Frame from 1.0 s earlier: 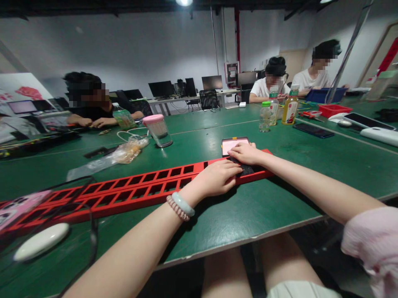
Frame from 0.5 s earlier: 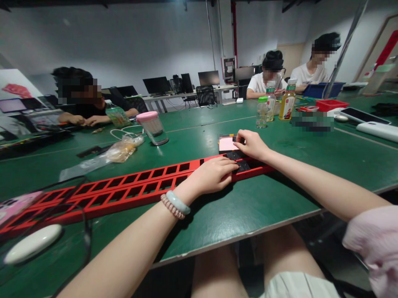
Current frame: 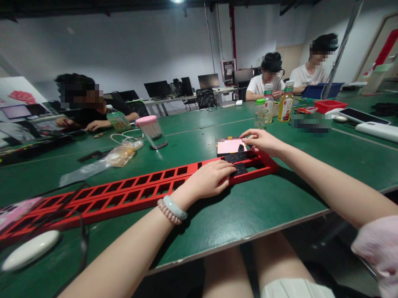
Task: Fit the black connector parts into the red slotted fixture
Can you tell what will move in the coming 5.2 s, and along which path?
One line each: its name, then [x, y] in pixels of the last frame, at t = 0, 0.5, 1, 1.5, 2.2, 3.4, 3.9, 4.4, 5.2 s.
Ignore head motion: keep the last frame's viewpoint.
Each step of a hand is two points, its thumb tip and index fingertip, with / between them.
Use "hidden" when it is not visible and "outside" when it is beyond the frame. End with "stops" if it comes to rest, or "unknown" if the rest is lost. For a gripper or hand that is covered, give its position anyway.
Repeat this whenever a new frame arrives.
small black connector: [248, 147] [250, 153] [248, 159] [248, 163] [245, 165] stops
left hand: [228, 178]/[238, 172] [230, 179]/[241, 170] [233, 183]/[246, 171] stops
right hand: [242, 143]/[241, 140] [248, 151]/[241, 147] [256, 167]/[244, 160] [251, 174]/[247, 160] [248, 177]/[245, 163] [247, 177]/[249, 167] [244, 179]/[248, 172] [242, 144]/[240, 147] [240, 147]/[240, 142]

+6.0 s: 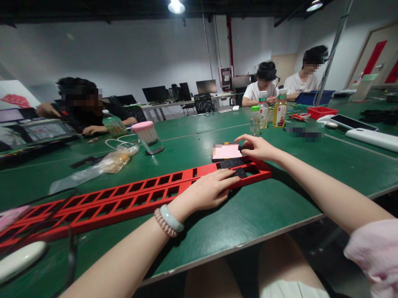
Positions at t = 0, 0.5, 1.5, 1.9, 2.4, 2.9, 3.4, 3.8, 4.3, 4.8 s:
small black connector: [242, 148] [241, 149] [247, 167] [247, 167] [246, 169] [246, 170] stops
right hand: [245, 153]/[237, 145] [244, 160]/[237, 148] [250, 177]/[246, 166] [250, 177]/[247, 167] [249, 178]/[247, 169] [249, 179]/[248, 170] [249, 181]/[248, 170] [248, 181]/[250, 172] stops

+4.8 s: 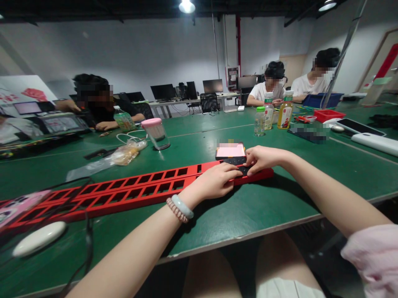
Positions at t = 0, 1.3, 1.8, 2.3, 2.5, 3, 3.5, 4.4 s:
bunch of black connectors: [234, 161] [234, 161] [223, 166] [220, 166] [220, 162] [222, 153] stops
left hand: [234, 182]/[244, 177] [225, 171]/[228, 169] [216, 167]/[218, 166] stops
right hand: [249, 178]/[251, 173] [238, 159]/[237, 154] [218, 168]/[228, 160] [216, 164]/[224, 156] [219, 148]/[229, 143] [226, 160]/[234, 153] [225, 179]/[232, 167] [226, 150]/[223, 147]

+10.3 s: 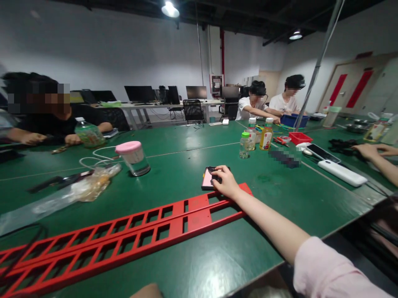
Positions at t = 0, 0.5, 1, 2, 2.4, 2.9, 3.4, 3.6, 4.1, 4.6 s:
small black connector: [216, 180] [215, 179] [216, 187] [213, 199] stops
right hand: [215, 181]/[212, 174] [214, 182]/[210, 176] [215, 195]/[211, 183] [214, 206]/[209, 195] [214, 206]/[209, 196] stops

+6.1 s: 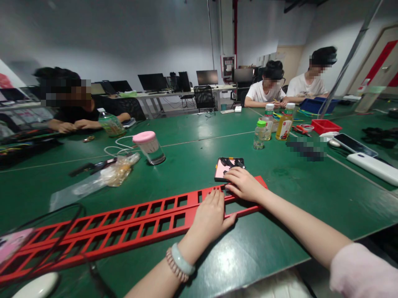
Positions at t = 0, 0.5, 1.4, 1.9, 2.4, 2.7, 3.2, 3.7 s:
small black connector: hidden [226, 173] [229, 172] [232, 173] [234, 183] [233, 186] stops
right hand: [228, 187]/[223, 180] [227, 183]/[225, 178] [231, 181]/[226, 179] [234, 183]/[226, 175] [232, 190]/[229, 181] [230, 197]/[228, 182] stops

